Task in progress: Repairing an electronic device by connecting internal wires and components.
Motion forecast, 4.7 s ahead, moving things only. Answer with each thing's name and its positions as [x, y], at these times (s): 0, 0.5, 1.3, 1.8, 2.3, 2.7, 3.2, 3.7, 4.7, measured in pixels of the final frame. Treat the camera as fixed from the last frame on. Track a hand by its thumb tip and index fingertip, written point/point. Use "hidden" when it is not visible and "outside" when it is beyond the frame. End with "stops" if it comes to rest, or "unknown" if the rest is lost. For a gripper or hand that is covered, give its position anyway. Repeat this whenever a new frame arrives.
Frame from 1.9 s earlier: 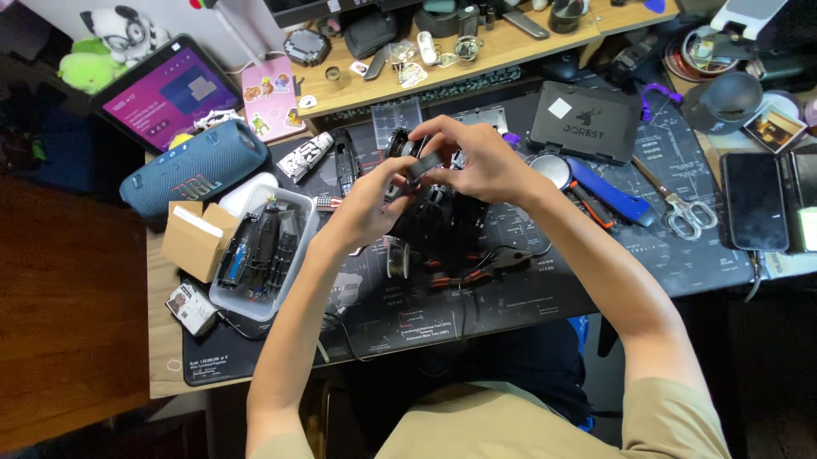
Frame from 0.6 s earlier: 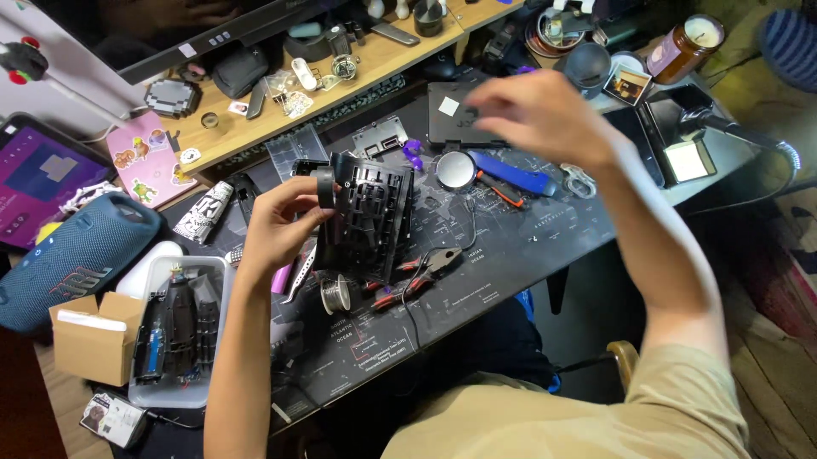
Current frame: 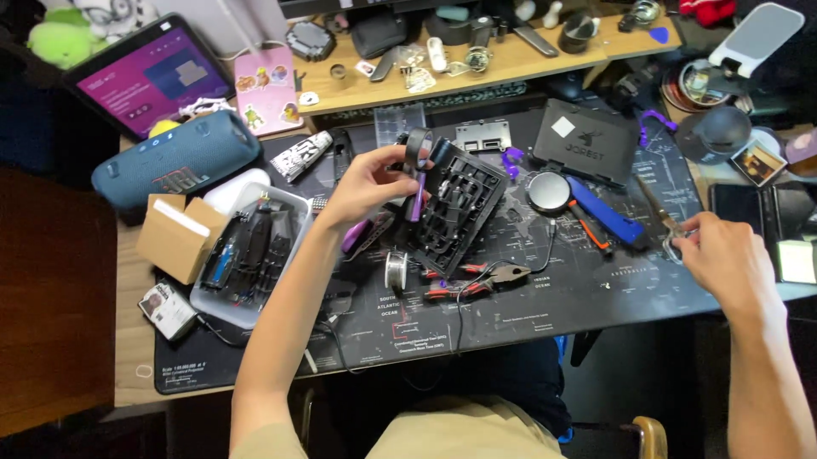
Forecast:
black tape roll: [417, 149] [414, 148] [423, 153] [419, 150] [429, 153] [434, 150] [438, 157] [453, 184] [586, 132]
scissors with clear handles: [666, 219] [669, 200] [492, 187] [495, 187] [493, 186] [498, 188] [568, 235] [519, 225] [519, 225]
purple battery with tape and wires: [416, 199] [415, 199] [423, 204] [421, 202] [427, 208] [429, 211] [429, 215] [421, 207] [406, 192]
left hand: [419, 188]/[426, 157] [418, 193]/[425, 150] [423, 198]/[429, 156] [422, 196]/[428, 150] [430, 199]/[434, 156] [431, 205]/[434, 154] [433, 208]/[437, 159] [440, 219]/[453, 171] [423, 204]/[397, 141]
right hand: [677, 241]/[689, 235] [670, 217]/[679, 213] [515, 198]/[518, 203] [523, 198]/[525, 202] [511, 195]/[516, 201] [517, 196]/[522, 202] [597, 249]/[597, 242] [436, 205]/[437, 153] [422, 187]/[419, 175]

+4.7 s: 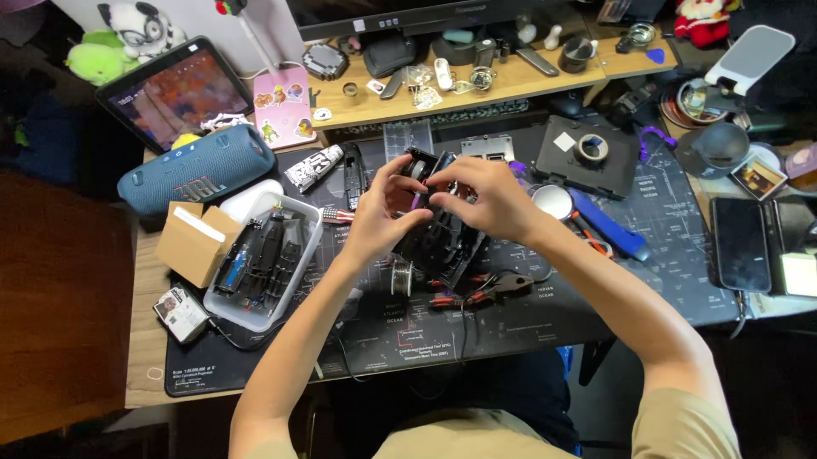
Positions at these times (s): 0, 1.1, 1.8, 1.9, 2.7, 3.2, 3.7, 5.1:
purple battery with tape and wires: [415, 201] [412, 202] [414, 203] [415, 204] [422, 198] [422, 185] [417, 184] [429, 201]
left hand: [431, 214]/[407, 154] [430, 212]/[414, 170] [431, 211]/[421, 174] [435, 213]/[424, 178] [429, 208]/[427, 193] [412, 196]/[414, 179] [415, 193]/[415, 178] [414, 205]/[420, 187]
right hand: [431, 197]/[428, 185] [427, 206]/[426, 194] [432, 210]/[432, 199] [434, 211]/[433, 198] [429, 191]/[427, 194] [434, 185]/[434, 176] [431, 184]/[422, 177] [474, 215]/[461, 208]

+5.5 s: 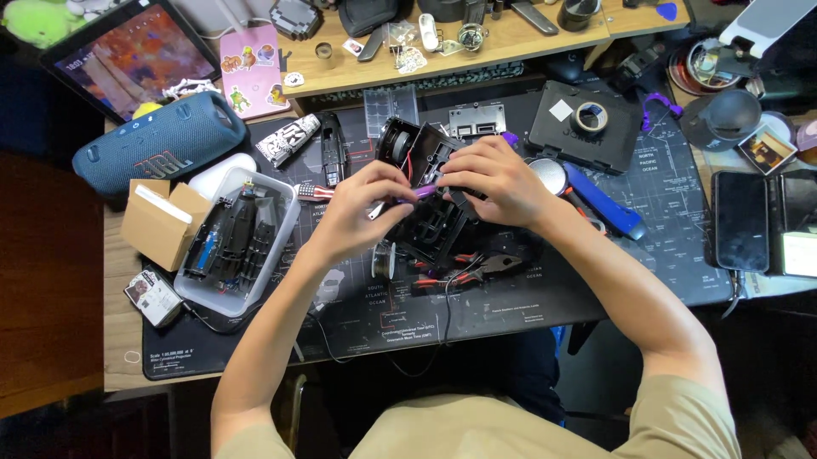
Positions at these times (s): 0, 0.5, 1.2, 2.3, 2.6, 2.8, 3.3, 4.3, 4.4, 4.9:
purple battery with tape and wires: [419, 193] [417, 203] [435, 209] stops
left hand: [410, 207]/[413, 198] [412, 217]/[417, 195] [431, 218]/[429, 195] [414, 239]/[423, 215] [416, 226]/[422, 205] [416, 231]/[422, 209] [414, 228]/[425, 206] [424, 239]/[419, 218] [422, 246]/[417, 214] [422, 232]/[419, 215]
right hand: [450, 188]/[440, 184] [456, 193]/[444, 176] [445, 190]/[440, 184] [440, 186]/[443, 184] [439, 187]/[443, 183] [440, 186]/[443, 183] [440, 185]/[443, 184] [436, 195]/[437, 189] [437, 194]/[438, 188] [464, 167]/[457, 146]

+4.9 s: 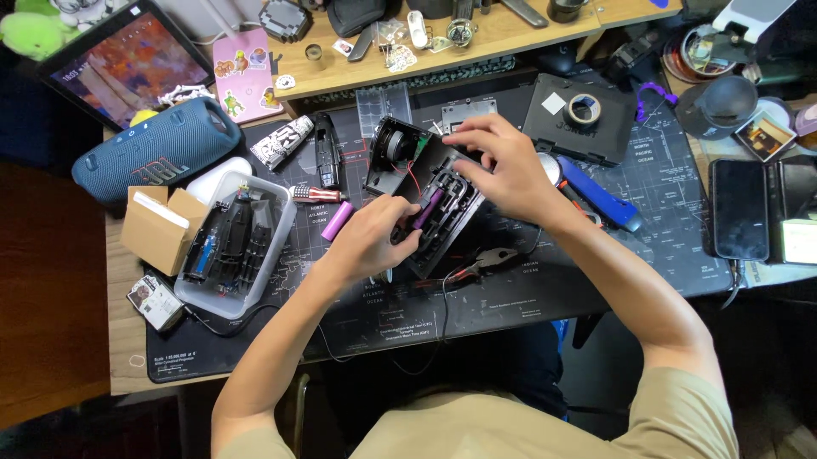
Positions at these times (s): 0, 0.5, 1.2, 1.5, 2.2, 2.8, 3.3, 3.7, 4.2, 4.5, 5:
purple battery with tape and wires: [428, 209] [417, 208] [426, 209] [430, 213] [430, 225] [433, 222] [412, 215] [400, 201] [409, 206] [408, 205] [402, 203]
black plastic cover panel: [442, 214] [430, 215] [434, 220] [436, 225] [437, 236] [423, 229] [404, 213] [394, 206] stops
left hand: [417, 231]/[413, 214] [401, 235]/[403, 209] [410, 223]/[411, 205] [410, 219]/[414, 203] [414, 222]/[413, 211] [396, 285]/[406, 203] [402, 237]/[354, 165] [399, 238]/[365, 168] [400, 244]/[384, 171] [384, 229]/[392, 177] [360, 220]/[399, 183]
right hand: [455, 164]/[447, 144] [471, 209]/[457, 149] [465, 232]/[465, 219] [469, 243]/[466, 237] [461, 271]/[465, 274] [453, 261]/[464, 260] [426, 268]/[436, 258] [406, 203]/[402, 180] [414, 209]/[418, 197] [414, 203]/[416, 194] [405, 209]/[405, 196]

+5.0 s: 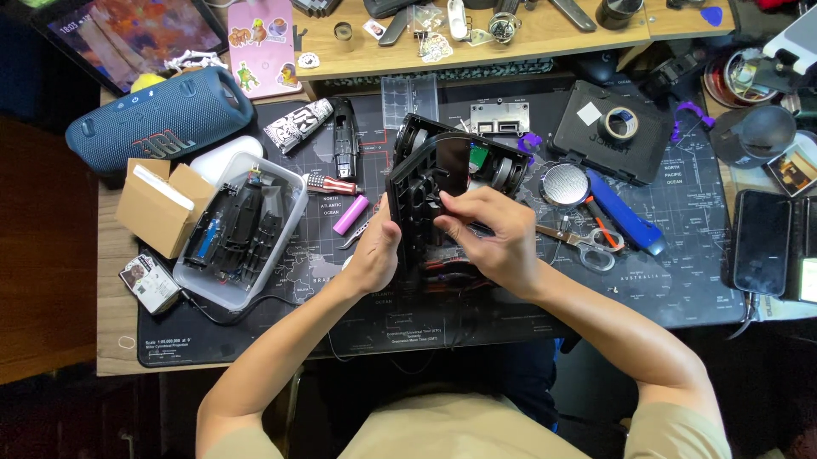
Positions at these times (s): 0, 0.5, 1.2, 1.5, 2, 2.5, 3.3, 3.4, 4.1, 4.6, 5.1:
purple battery with tape and wires: [434, 208] [430, 203] [395, 212] [392, 217] [389, 221] [388, 244] [395, 246] stops
black plastic cover panel: [425, 204] [421, 199] [391, 204] [389, 211] [387, 214] [385, 233] [394, 242] stops
black speaker housing with circuit board: [477, 161] [477, 161] [477, 161] [472, 176] [457, 183] [438, 200] stops
American flag pattern lighter: [332, 185] [332, 185] [332, 185] [332, 185] [332, 185] [332, 185] [332, 185] [332, 185] [332, 185] [341, 181] [381, 153]
left hand: [388, 222]/[428, 183] [449, 236]/[425, 193] [409, 202]/[378, 160] [405, 201]/[372, 170] [390, 197]/[351, 158] [377, 197]/[363, 174] [262, 160]/[279, 133] [225, 153]/[252, 130] [323, 178]/[316, 170] [322, 185]/[324, 160] [366, 167]/[370, 138]
right hand: [435, 214]/[438, 201] [437, 214]/[435, 213] [533, 130]/[532, 116] [511, 164]/[505, 163] [492, 176]/[478, 168] [590, 113]/[573, 108] [529, 139]/[520, 135] [524, 144]/[507, 148] [505, 165]/[489, 163] [515, 154]/[498, 154] [506, 166]/[495, 145]

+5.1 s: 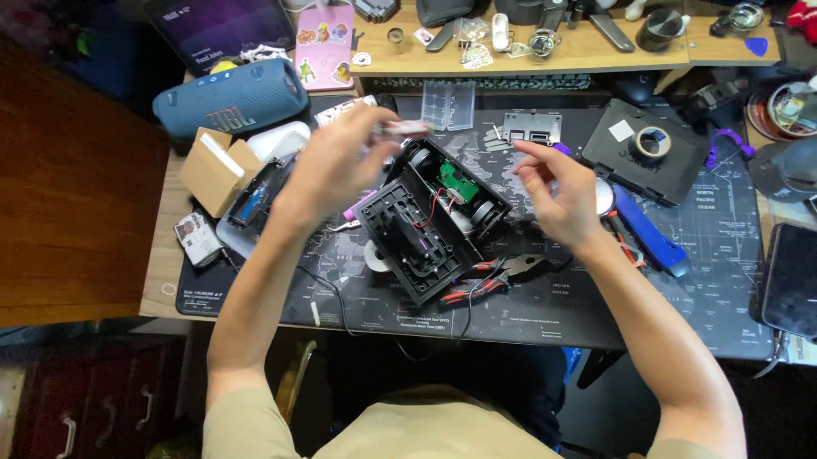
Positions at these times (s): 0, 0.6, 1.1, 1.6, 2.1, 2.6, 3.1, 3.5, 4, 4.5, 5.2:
purple battery with tape and wires: [411, 237] [411, 237] [411, 237] [411, 237] [411, 237] [388, 227] [251, 207] [180, 231] [201, 234] [299, 233] [396, 260]
black plastic cover panel: [414, 238] [414, 238] [414, 238] [414, 238] [415, 239] [394, 225] [269, 199] [202, 220] [224, 226] [314, 225] [395, 249]
black speaker housing with circuit board: [452, 194] [452, 194] [452, 194] [452, 194] [455, 190] [431, 159] [289, 106] [221, 122] [255, 140] [364, 148] [452, 197]
American flag pattern lighter: [402, 129] [577, 147] [644, 147] [709, 148] [685, 145] [710, 140] [659, 144] [589, 171] [522, 198] stops
red and black pliers: [493, 275] [493, 275] [493, 275] [493, 275] [493, 275] [493, 275] [493, 275] [493, 275] [466, 284] [543, 187] [507, 268]
left hand: [392, 150]/[398, 124] [438, 126]/[444, 105] [353, 185]/[344, 184] [397, 180]/[389, 156] [400, 163]/[392, 157] [370, 131]/[366, 137] [212, 83]/[193, 116] [157, 107]/[140, 137] [186, 106]/[182, 129] [305, 115]/[281, 140] [399, 155]/[397, 150]
right hand: [522, 165]/[514, 143] [570, 138]/[575, 137] [583, 127]/[571, 122] [760, 85]/[729, 103] [721, 85]/[693, 102] [756, 81]/[721, 95] [681, 89]/[659, 106] [506, 178]/[502, 168] [486, 301]/[455, 265] [559, 230]/[541, 183] [530, 296]/[517, 236]

